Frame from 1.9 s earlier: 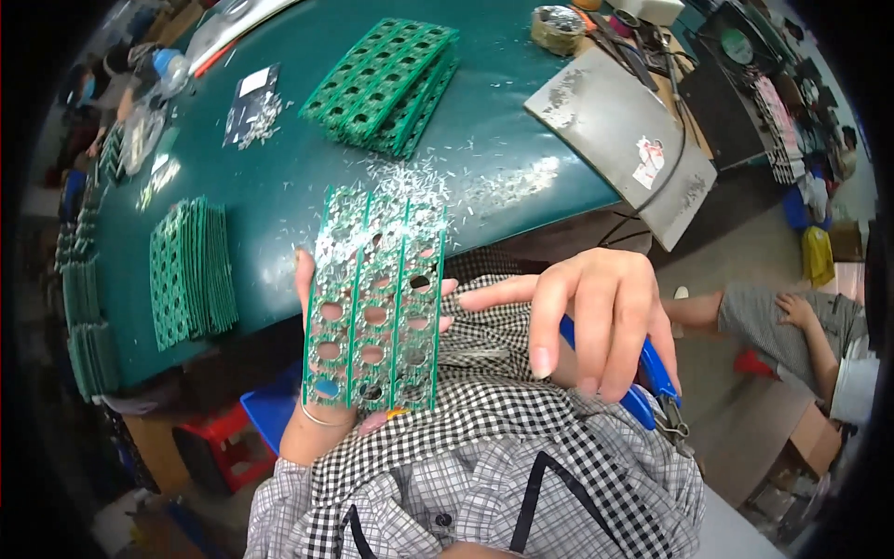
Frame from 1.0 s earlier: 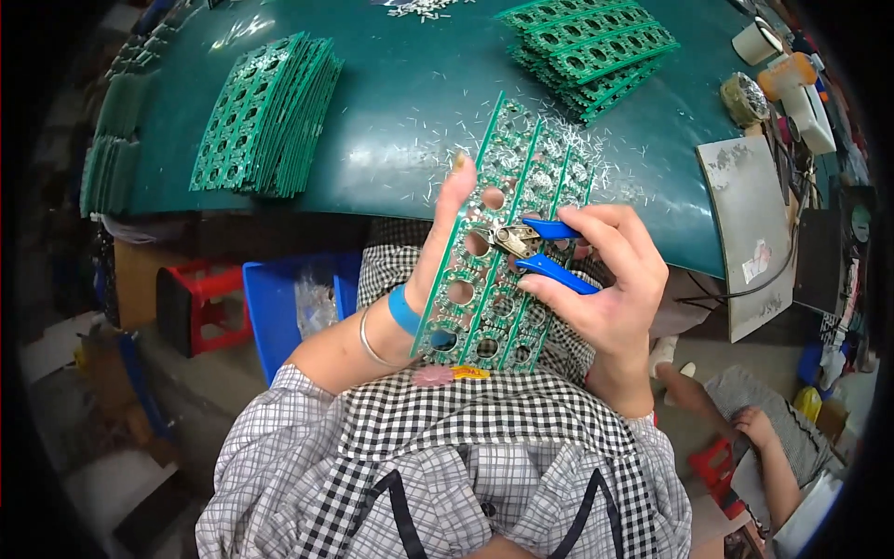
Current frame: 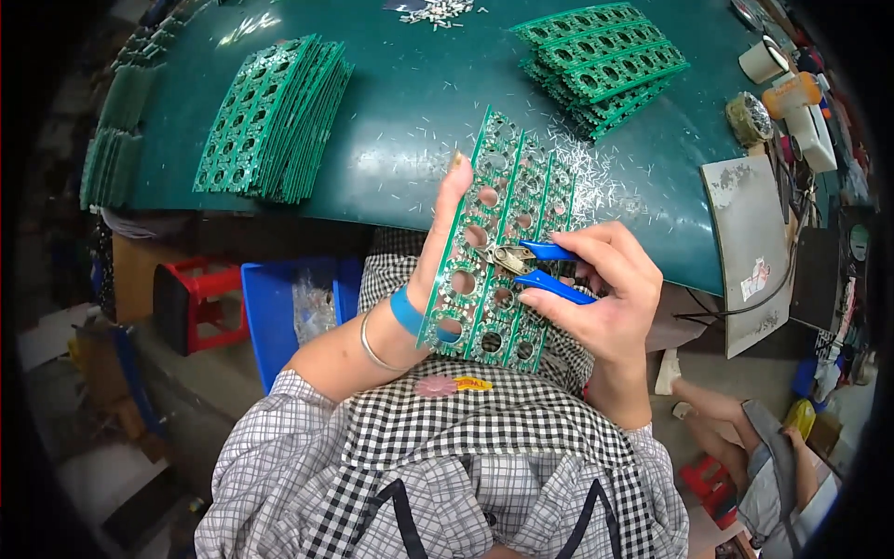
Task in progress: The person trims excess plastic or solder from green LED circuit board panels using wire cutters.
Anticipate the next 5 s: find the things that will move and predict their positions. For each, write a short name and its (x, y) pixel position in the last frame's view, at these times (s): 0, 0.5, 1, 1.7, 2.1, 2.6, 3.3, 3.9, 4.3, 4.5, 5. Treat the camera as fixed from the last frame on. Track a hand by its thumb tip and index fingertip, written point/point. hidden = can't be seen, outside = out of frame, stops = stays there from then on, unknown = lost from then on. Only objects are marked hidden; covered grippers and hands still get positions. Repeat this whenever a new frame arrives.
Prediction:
blue-handled wire cutters: (536, 266) (534, 276) (538, 287) (534, 293) (525, 303) (534, 323) (666, 216) (626, 196) (618, 192) stops
green circuit board panel: (503, 245) (505, 246) (502, 243) (502, 241) (501, 233) (497, 232) (582, 189) (250, 113) stops
green circuit board panel: (601, 49) (601, 49) (601, 49) (601, 49) (601, 49) (601, 49) (601, 49) (601, 49) (601, 49) (621, 48) (627, 16)
left hand: (457, 151)/(520, 187) (469, 146)/(531, 183) (461, 144)/(523, 183) (461, 146)/(550, 182) (454, 140)/(549, 179) (448, 137)/(551, 174) (591, 238)/(565, 88) (287, 97)/(245, 67) (413, 41)/outside (602, 92)/(582, 3) (612, 55)/outside
right hand: (524, 295)/(559, 233) (524, 304)/(557, 240) (528, 318)/(560, 252) (525, 321)/(558, 263) (518, 333)/(549, 264) (525, 351)/(554, 282) (648, 222)/(681, 203) (612, 203)/(641, 181) (604, 206)/(638, 182) stops

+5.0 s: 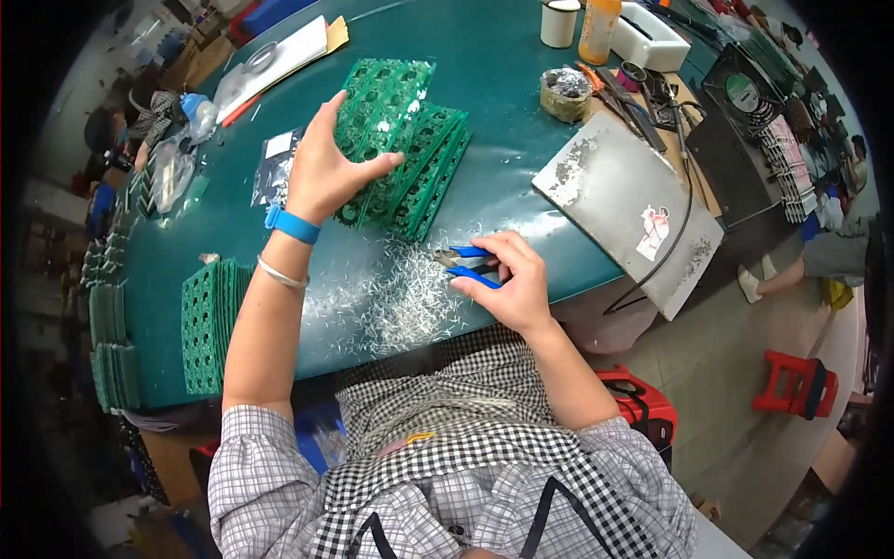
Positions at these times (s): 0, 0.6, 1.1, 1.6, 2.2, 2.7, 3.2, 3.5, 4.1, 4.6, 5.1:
blue-handled wire cutters: (464, 263) (467, 258) (517, 247) (495, 285) (475, 304) (478, 308) (474, 308) (474, 310) (477, 315) (472, 318) (465, 325)
green circuit board panel: (377, 126) (406, 146) (365, 93) (346, 336) (364, 355) (371, 356) (371, 361) stops
left hand: (395, 160)/(347, 92) (431, 167)/(404, 101) (378, 137)/(351, 60) (268, 321)/(369, 284) (284, 344)/(388, 317) (292, 349)/(399, 322) (298, 350)/(405, 330) (295, 349)/(410, 338) (298, 348)/(403, 335) (299, 347)/(409, 338) (297, 351)/(404, 329)
right hand: (457, 283)/(476, 242) (461, 277)/(482, 238) (518, 262)/(540, 229) (492, 303)/(515, 256) (476, 322)/(490, 276) (483, 328)/(494, 281) (477, 327)/(490, 282) (476, 330)/(490, 287) (480, 334)/(492, 288) (475, 335)/(484, 292) (466, 343)/(476, 298)

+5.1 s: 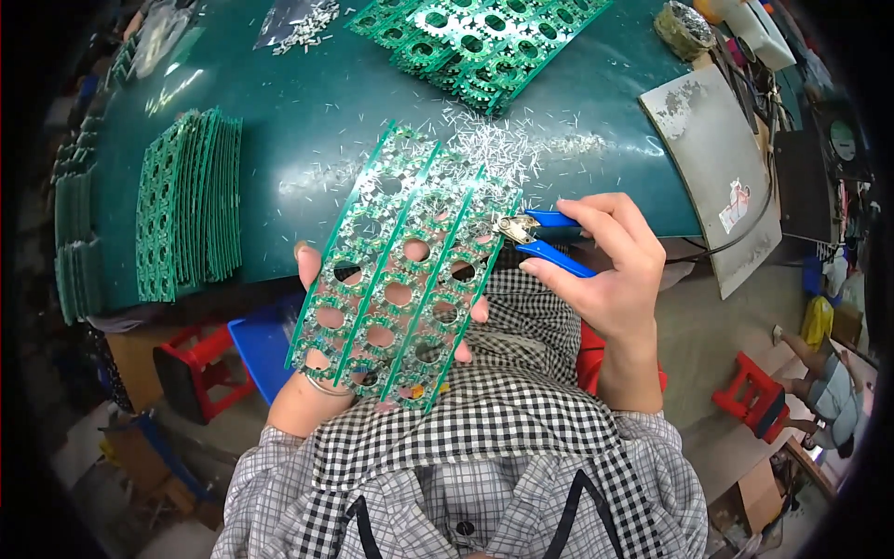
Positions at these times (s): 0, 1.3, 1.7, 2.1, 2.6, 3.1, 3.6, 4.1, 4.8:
blue-handled wire cutters: (541, 236) (590, 219) (547, 242) (535, 258) (514, 255) (527, 244) (517, 255) (518, 269) (502, 284)
green circuit board panel: (407, 268) (361, 255) (354, 258) (381, 257) (398, 265) stops
left hand: (293, 239)/(455, 223) (233, 261)/(401, 188) (234, 247)/(406, 180) (274, 232)/(417, 205) (288, 232)/(425, 219) unknown
right hand: (533, 259)/(566, 206) (638, 207)/(557, 228) (527, 271)/(578, 207) (526, 283)/(572, 220) (509, 281)/(543, 223) (526, 273)/(557, 216) (515, 279)/(544, 223) (518, 293)/(543, 234) (503, 307)/(526, 255)

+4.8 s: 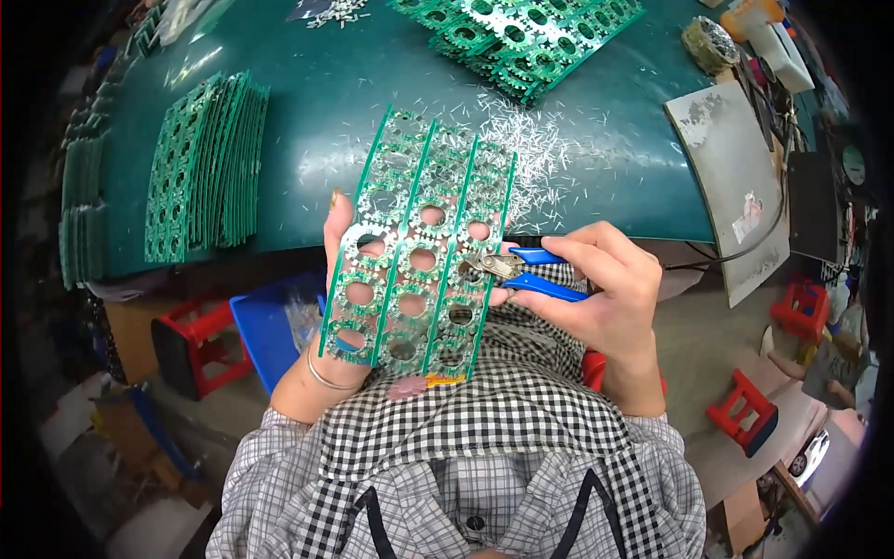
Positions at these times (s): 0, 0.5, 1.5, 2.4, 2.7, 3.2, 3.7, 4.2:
blue-handled wire cutters: (525, 270) (525, 277) (525, 285) (516, 295) (506, 294) (521, 309) (543, 280) (550, 169)
green circuit board panel: (425, 243) (414, 237) (399, 226) (395, 221) (398, 221) (396, 217) (406, 221) (444, 258)
left hand: (332, 190)/(461, 189) (327, 180)/(454, 177) (312, 175)/(430, 164) (311, 167)/(426, 152) (314, 168)/(433, 155) (308, 161)/(431, 147) (320, 165)/(441, 155) (338, 203)/(472, 187)
right hand: (524, 294)/(551, 243) (523, 301)/(549, 245) (520, 314)/(543, 249) (515, 324)/(534, 258) (508, 322)/(525, 260) (522, 339)/(538, 268) (532, 315)/(552, 247) (542, 196)/(580, 146)

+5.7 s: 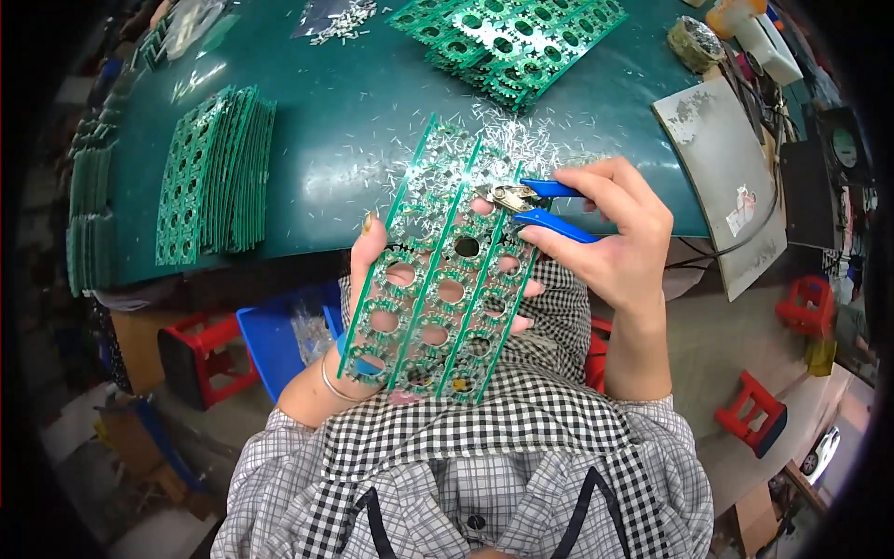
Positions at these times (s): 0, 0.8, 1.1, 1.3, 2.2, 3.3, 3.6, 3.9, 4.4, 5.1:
blue-handled wire cutters: (538, 204) (558, 207) (541, 225) (540, 225) (522, 237) (514, 236) (498, 246) (505, 252) (494, 275) (491, 269)
green circuit board panel: (455, 263) (454, 265) (452, 263) (451, 264) (452, 260) (434, 246) (434, 242) (428, 246) (421, 253) (428, 233)
left hand: (362, 200)/(490, 206) (366, 202)/(491, 207) (364, 200)/(488, 201) (363, 201)/(486, 202) (372, 201)/(486, 200) (354, 186)/(468, 179) (350, 185)/(466, 179) (350, 187)/(462, 179) (341, 201)/(452, 187) (351, 177)/(459, 163)
right hand: (535, 228)/(566, 176) (546, 241)/(574, 186) (538, 252)/(565, 190) (537, 252)/(562, 190) (517, 263)/(546, 208) (511, 261)/(534, 208) (494, 274)/(515, 211) (502, 284)/(522, 221) (494, 309)/(512, 246) (494, 307)/(510, 232)

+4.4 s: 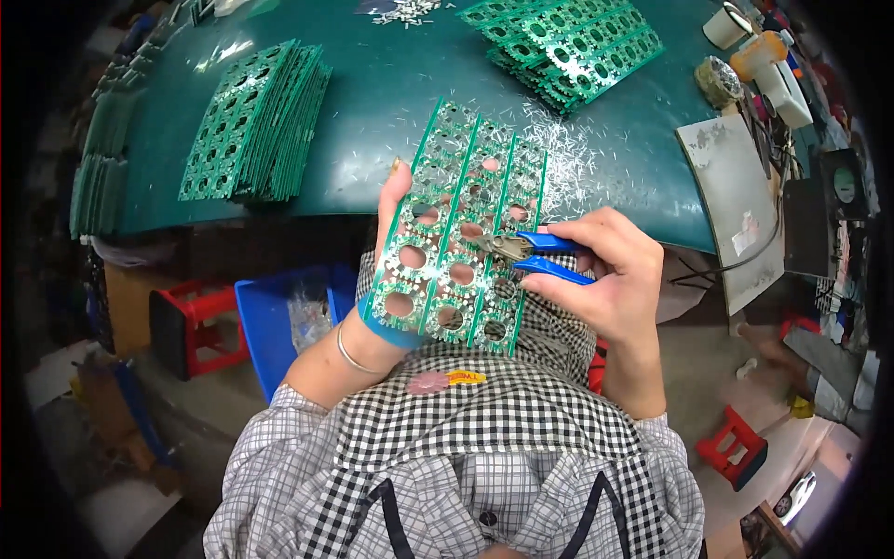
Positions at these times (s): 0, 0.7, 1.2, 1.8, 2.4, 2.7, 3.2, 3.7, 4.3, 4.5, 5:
blue-handled wire cutters: (535, 253) (533, 248) (539, 244) (547, 243) (546, 252) (541, 272) (544, 275) (571, 210) (577, 134) stops
green circuit board panel: (469, 224) (478, 206) (476, 180) (483, 177) (485, 182) (481, 179) (481, 181) (492, 192) (501, 220) stops
left hand: (402, 160)/(506, 169) (415, 141)/(513, 149) (409, 112)/(506, 119) (414, 105)/(515, 118) (419, 114)/(516, 126) (413, 108)/(512, 119) (412, 112)/(512, 121) (423, 129)/(527, 141) (436, 151)/(540, 183) (438, 155)/(541, 186) (437, 148)/(542, 194)
right hand: (531, 287)/(555, 228) (530, 285)/(554, 215) (536, 277)/(557, 211) (540, 274)/(562, 207) (540, 284)/(565, 219) (538, 304)/(559, 231) (540, 307)/(564, 237) (561, 242)/(590, 187) (568, 158)/(606, 116) (568, 160)/(604, 113) (567, 164)/(604, 126)

